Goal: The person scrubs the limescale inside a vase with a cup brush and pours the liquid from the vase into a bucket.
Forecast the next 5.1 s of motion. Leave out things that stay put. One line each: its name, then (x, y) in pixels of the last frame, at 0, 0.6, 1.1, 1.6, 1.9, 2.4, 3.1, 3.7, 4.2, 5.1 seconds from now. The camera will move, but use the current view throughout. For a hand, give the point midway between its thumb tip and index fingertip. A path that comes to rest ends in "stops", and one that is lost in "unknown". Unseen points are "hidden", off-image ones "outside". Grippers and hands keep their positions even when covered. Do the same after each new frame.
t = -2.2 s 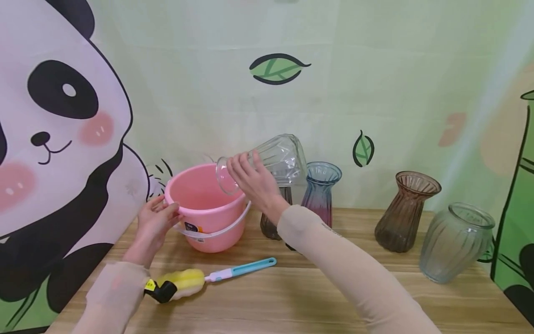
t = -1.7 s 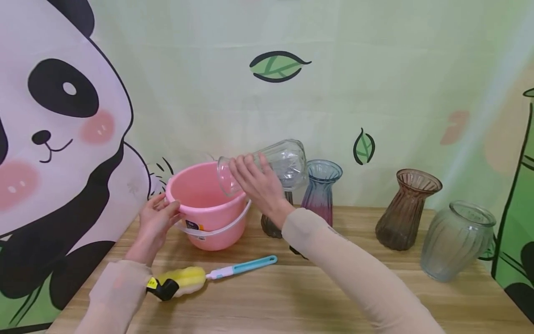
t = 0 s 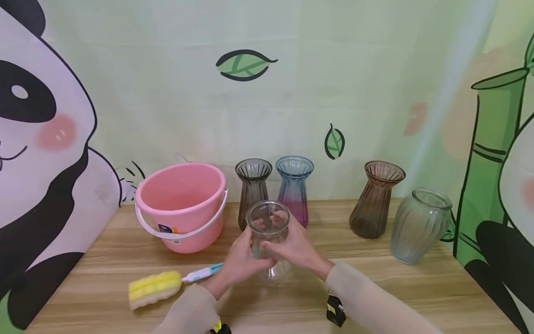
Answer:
clear tapered glass vase: (270, 241) (287, 241) (319, 233) (344, 215) (341, 206) (338, 196) (330, 194) stops
brown ribbed glass vase: (375, 199) (375, 199) (375, 199) (375, 199) (375, 199) (375, 199) (375, 199) (375, 200) (371, 208) (331, 232)
left hand: (267, 233) (278, 233) (276, 242) (270, 248) (267, 248) (264, 249) (263, 252) (260, 255) (261, 255) (277, 250)
right hand: (263, 223) (277, 225) (306, 218) (332, 205) (331, 198) (328, 191) (362, 194) (367, 184) (363, 192) (325, 217)

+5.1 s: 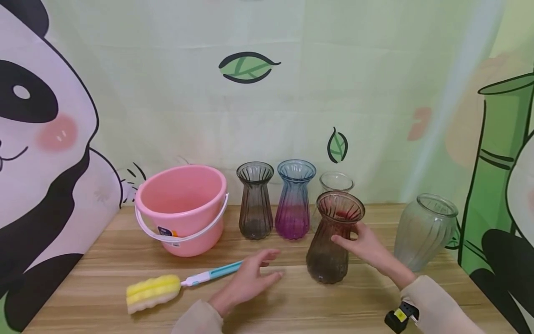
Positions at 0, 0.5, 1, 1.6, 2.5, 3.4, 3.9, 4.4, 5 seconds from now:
brown ribbed glass vase: (333, 238) (296, 255) (280, 262) (276, 263) stops
yellow sponge cup brush with blue handle: (190, 281) (190, 281) (190, 281) (190, 281) (190, 274) (207, 242) (186, 216) (177, 192) (220, 201)
left hand: (278, 254) (281, 248) (272, 255) (253, 253) (249, 246) (203, 188) (132, 182) (99, 179) (157, 156)
right hand: (327, 222) (290, 236) (274, 243) (273, 249) (275, 258) stops

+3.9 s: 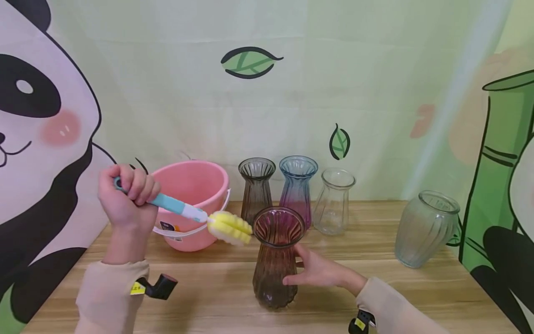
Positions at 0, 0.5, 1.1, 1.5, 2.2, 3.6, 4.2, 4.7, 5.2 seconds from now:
yellow sponge cup brush with blue handle: (188, 212) (179, 187) (222, 196) (238, 191) (273, 213) (276, 244) (274, 222) (277, 241) (278, 249)
left hand: (135, 177) (102, 174) (159, 152) (194, 139) (264, 151) (276, 194) (273, 163) (277, 191) (279, 201)

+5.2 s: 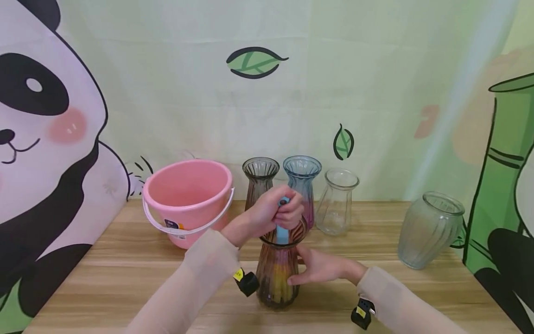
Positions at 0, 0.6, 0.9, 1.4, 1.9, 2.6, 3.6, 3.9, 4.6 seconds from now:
yellow sponge cup brush with blue handle: (282, 248) (280, 234) (279, 221) (281, 240) (281, 248) (280, 227) (281, 248) (280, 248) (276, 225)
left hand: (283, 200) (280, 178) (277, 163) (279, 191) (281, 201) (280, 170) (281, 198) (281, 199) (272, 170)

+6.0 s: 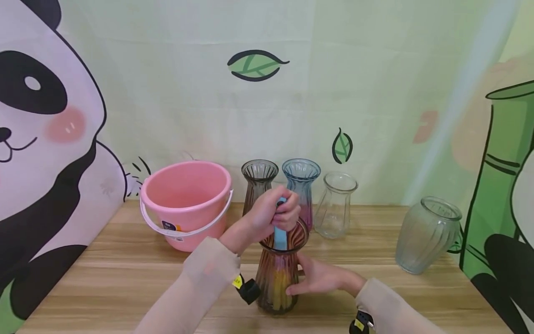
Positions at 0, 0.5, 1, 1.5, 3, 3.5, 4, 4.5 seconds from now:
yellow sponge cup brush with blue handle: (280, 252) (282, 239) (280, 222) (283, 239) (278, 220) (284, 245) (286, 251) (280, 240)
left hand: (280, 201) (282, 182) (276, 161) (281, 183) (275, 159) (287, 191) (289, 202) (275, 182)

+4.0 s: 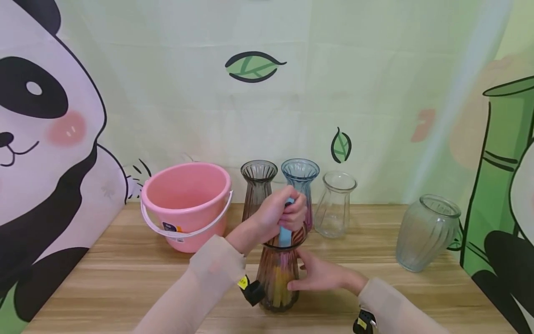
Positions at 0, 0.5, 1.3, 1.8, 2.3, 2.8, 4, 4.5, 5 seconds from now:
yellow sponge cup brush with blue handle: (285, 250) (278, 239) (257, 203) (234, 190) (154, 204) (167, 237) (190, 278) stops
left hand: (287, 202) (272, 182) (222, 145) (175, 138) (74, 168) (185, 181) (247, 243) (249, 249) (233, 231)

